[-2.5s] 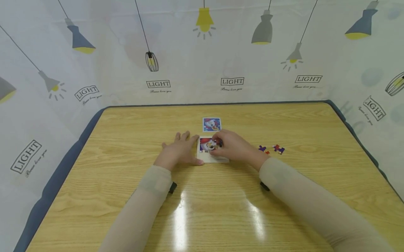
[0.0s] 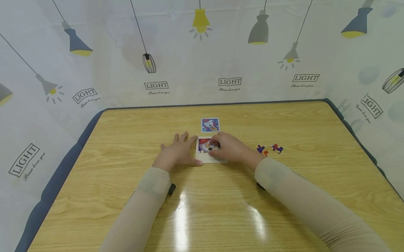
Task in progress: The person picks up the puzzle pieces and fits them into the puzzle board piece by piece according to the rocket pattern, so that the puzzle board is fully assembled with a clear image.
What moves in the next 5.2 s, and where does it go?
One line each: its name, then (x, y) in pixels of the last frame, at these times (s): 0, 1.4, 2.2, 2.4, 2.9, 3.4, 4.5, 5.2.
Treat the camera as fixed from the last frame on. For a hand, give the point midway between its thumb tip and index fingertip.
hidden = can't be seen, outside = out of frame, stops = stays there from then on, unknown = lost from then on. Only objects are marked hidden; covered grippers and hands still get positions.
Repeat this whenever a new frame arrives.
right hand: (210, 148) (239, 125) (259, 131) (262, 133) (270, 140) (275, 147) stops

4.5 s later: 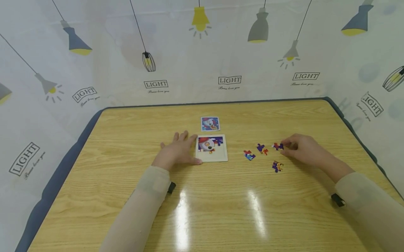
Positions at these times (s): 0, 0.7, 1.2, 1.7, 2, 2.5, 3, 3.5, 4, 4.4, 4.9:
red, white and purple puzzle piece: (278, 146) (278, 146) (265, 143) (250, 144) (237, 145) (222, 145) (218, 146) stops
right hand: (277, 147) (276, 147) (265, 144) (251, 145) (239, 146) (224, 146) (221, 146) stops

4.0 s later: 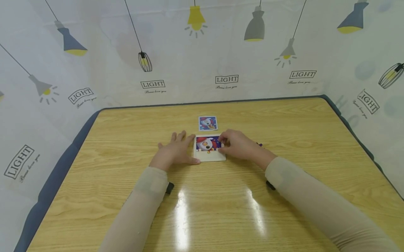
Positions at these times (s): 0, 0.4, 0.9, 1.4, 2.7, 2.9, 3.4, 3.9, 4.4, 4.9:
light blue and red puzzle piece: (247, 154) (247, 154) (247, 154) (247, 154) (247, 154) (247, 155) (247, 155) (238, 149) (223, 144) (208, 147)
right hand: (218, 146) (216, 147) (216, 146) (222, 133) (244, 152) (243, 153) (243, 154) (237, 149) (222, 144) (208, 147)

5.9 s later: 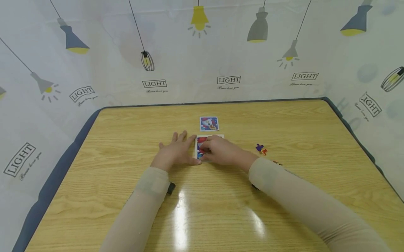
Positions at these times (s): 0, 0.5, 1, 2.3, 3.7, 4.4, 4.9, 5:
right hand: (201, 154) (202, 154) (203, 154) (251, 140) (262, 146) stops

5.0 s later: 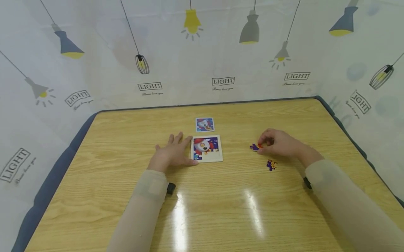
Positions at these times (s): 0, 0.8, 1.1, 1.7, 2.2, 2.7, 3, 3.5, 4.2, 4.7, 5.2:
purple and orange-red puzzle piece: (257, 148) (215, 152) (208, 152) (205, 154) stops
right hand: (255, 147) (216, 153) (209, 152) (206, 154) (206, 155) (205, 154) (204, 154) (206, 153) (245, 144) (265, 158) (267, 163)

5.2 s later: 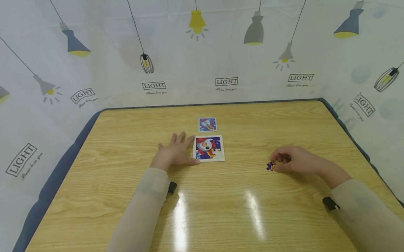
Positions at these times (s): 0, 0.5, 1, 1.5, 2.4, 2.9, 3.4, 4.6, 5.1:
yellow and purple puzzle piece: (271, 167) (271, 168) (272, 168) (271, 169) (267, 168) (254, 162) (242, 160) (216, 153) (215, 152)
right hand: (269, 163) (269, 163) (267, 166) (266, 166) (263, 167) (252, 162) (240, 160) (218, 153) (217, 151)

